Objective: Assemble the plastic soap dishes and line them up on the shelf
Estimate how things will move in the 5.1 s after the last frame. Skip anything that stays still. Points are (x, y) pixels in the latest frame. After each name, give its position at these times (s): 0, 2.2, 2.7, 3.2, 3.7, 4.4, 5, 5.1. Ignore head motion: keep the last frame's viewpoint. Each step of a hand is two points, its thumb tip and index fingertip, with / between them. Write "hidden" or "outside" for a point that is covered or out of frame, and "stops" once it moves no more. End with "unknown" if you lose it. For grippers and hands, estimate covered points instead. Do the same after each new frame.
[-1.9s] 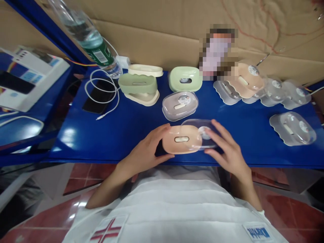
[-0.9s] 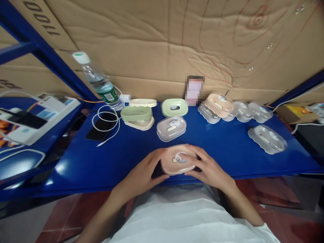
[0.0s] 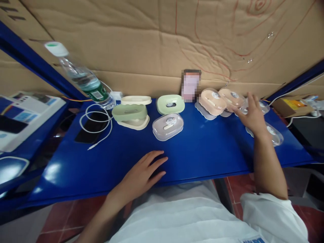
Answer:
grey lidded soap dish: (269, 134) hidden (247, 101) (247, 101) (243, 102) stops
green slotted soap tray: (130, 113) (130, 113) (130, 113) (130, 113) (130, 113) (133, 112) (147, 125) (142, 121)
cream soap dish base: (135, 124) (135, 124) (135, 124) (135, 124) (135, 124) (139, 124) (147, 141) (145, 138)
clear lid with sticker: (168, 126) (168, 126) (168, 126) (168, 126) (168, 125) (174, 134) (179, 126) (178, 126)
off-white soap dish base: (168, 128) (168, 128) (168, 128) (168, 128) (168, 128) (174, 137) (179, 129) (179, 128)
left hand: (162, 171)/(168, 159) (163, 172)/(169, 160) (163, 172)/(169, 160) (163, 172)/(169, 160) (166, 145)/(165, 127) (143, 121)/(144, 111) (153, 133)/(153, 124) (150, 130)/(150, 121)

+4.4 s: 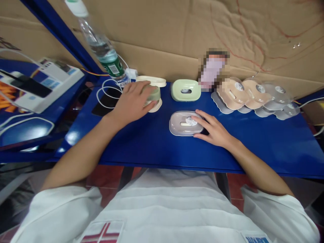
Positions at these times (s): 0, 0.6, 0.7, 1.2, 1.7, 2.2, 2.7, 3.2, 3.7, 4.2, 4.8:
green slotted soap tray: (147, 93) (159, 109) (155, 104) (154, 97) (157, 109) (151, 104) (157, 109) (176, 129) (178, 130) (175, 128) (174, 129)
cream soap dish base: (152, 106) (159, 124) (156, 121) (156, 121) (156, 121) (160, 131) (175, 132) (177, 137) (178, 137) (175, 132) (174, 133)
cream soap dish base: (152, 81) (152, 81) (152, 81) (152, 81) (152, 81) (152, 81) (152, 81) (152, 81) (152, 81) (152, 81) (154, 102)
clear lid with sticker: (186, 122) (193, 115) (193, 114) (194, 111) (194, 113) (195, 111) stops
off-white soap dish base: (186, 125) (193, 117) (193, 117) (194, 114) stops
left hand: (156, 103)/(158, 93) (164, 117)/(165, 108) (162, 113)/(163, 106) (155, 108)/(161, 102) (161, 117)/(165, 111) (156, 114)/(160, 108) (162, 120)/(166, 112) (174, 143)/(181, 132) (171, 140)/(183, 123) (154, 101)/(155, 91) (157, 113)/(159, 95)
right hand: (194, 136)/(192, 115) (198, 129)/(198, 110) (197, 129)/(196, 111) (199, 126)/(199, 109) (200, 125)/(199, 109) (174, 148)/(168, 138) (179, 145)/(175, 139) (180, 146)/(178, 135) (182, 146)/(177, 129) (183, 143)/(176, 131) (183, 143)/(177, 133)

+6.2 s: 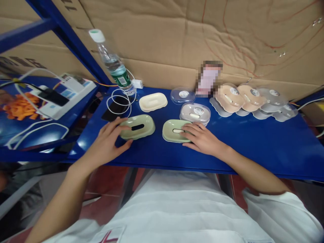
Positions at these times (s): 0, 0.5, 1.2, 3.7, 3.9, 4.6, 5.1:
green slotted soap tray: (178, 130) (287, 100) stops
cream soap dish base: (153, 102) (153, 102) hidden (152, 101) (153, 101) (167, 128) (173, 129)
green slotted soap tray: (137, 127) (137, 128) (137, 128) (176, 131) (174, 130) (179, 123) (174, 125)
clear lid with sticker: (183, 95) (183, 95) (177, 95) (288, 97) stops
left hand: (131, 139)/(130, 131) (153, 108)/(153, 98) (173, 108)/(177, 94) (173, 132)/(177, 121) (157, 110)/(156, 99) (168, 137)/(171, 112) (170, 139)/(174, 118)
right hand: (183, 145)/(181, 135) (186, 141)/(179, 128) (196, 125)/(196, 107) (282, 107)/(286, 88) (188, 139)/(181, 127) (186, 134)/(181, 127) (181, 138)/(174, 132)

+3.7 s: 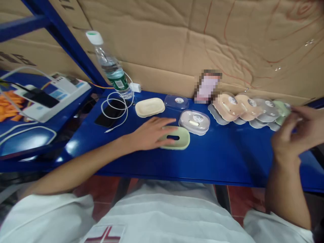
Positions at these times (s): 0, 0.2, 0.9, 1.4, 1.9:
cream soap dish base: (150, 107) (151, 107) (165, 136) (171, 137) (172, 139)
green slotted soap tray: (174, 138) (172, 138) (177, 130) (172, 132) (172, 134)
left hand: (171, 140)/(175, 128) (155, 116)/(154, 105) (165, 144)/(169, 119) (167, 146)/(173, 124) (167, 146)/(173, 127)
right hand: (279, 121)/(283, 103) (186, 147)/(180, 135) (184, 142)/(179, 134) (179, 146)/(172, 139) (191, 133)/(194, 117)

